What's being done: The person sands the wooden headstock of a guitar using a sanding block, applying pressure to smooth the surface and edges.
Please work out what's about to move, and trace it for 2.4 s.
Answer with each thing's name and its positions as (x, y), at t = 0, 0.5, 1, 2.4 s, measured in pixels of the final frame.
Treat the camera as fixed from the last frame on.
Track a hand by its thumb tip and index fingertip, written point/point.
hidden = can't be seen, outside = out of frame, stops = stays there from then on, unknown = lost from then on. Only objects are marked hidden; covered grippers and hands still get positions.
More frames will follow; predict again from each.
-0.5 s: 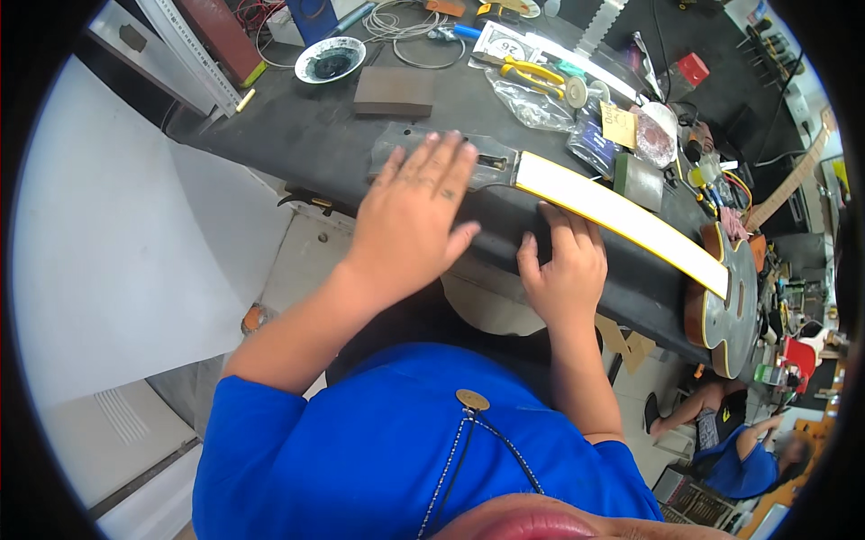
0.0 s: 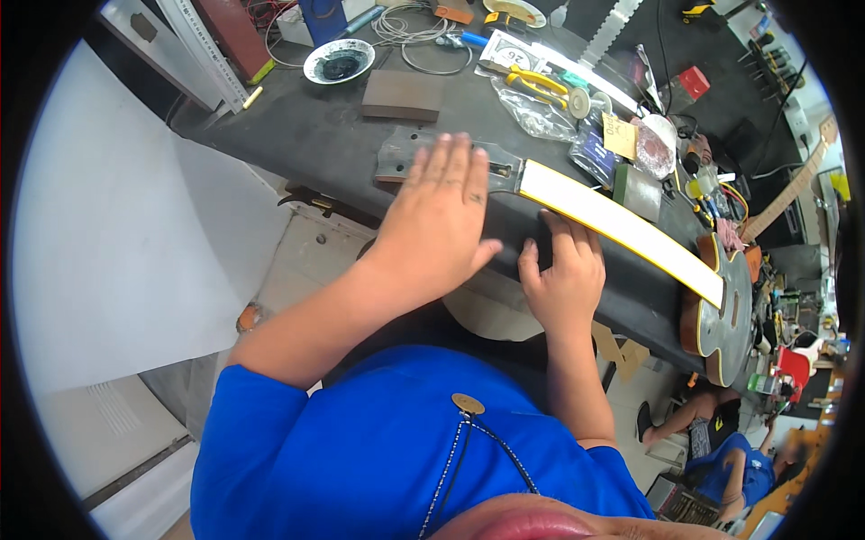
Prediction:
left hand: (490, 233)/(471, 149) (412, 194)/(381, 123) (423, 185)/(391, 116) (277, 196)/(287, 153)
right hand: (530, 243)/(548, 212) (530, 242)/(548, 212) (527, 242)/(546, 211) (385, 281)/(434, 204)

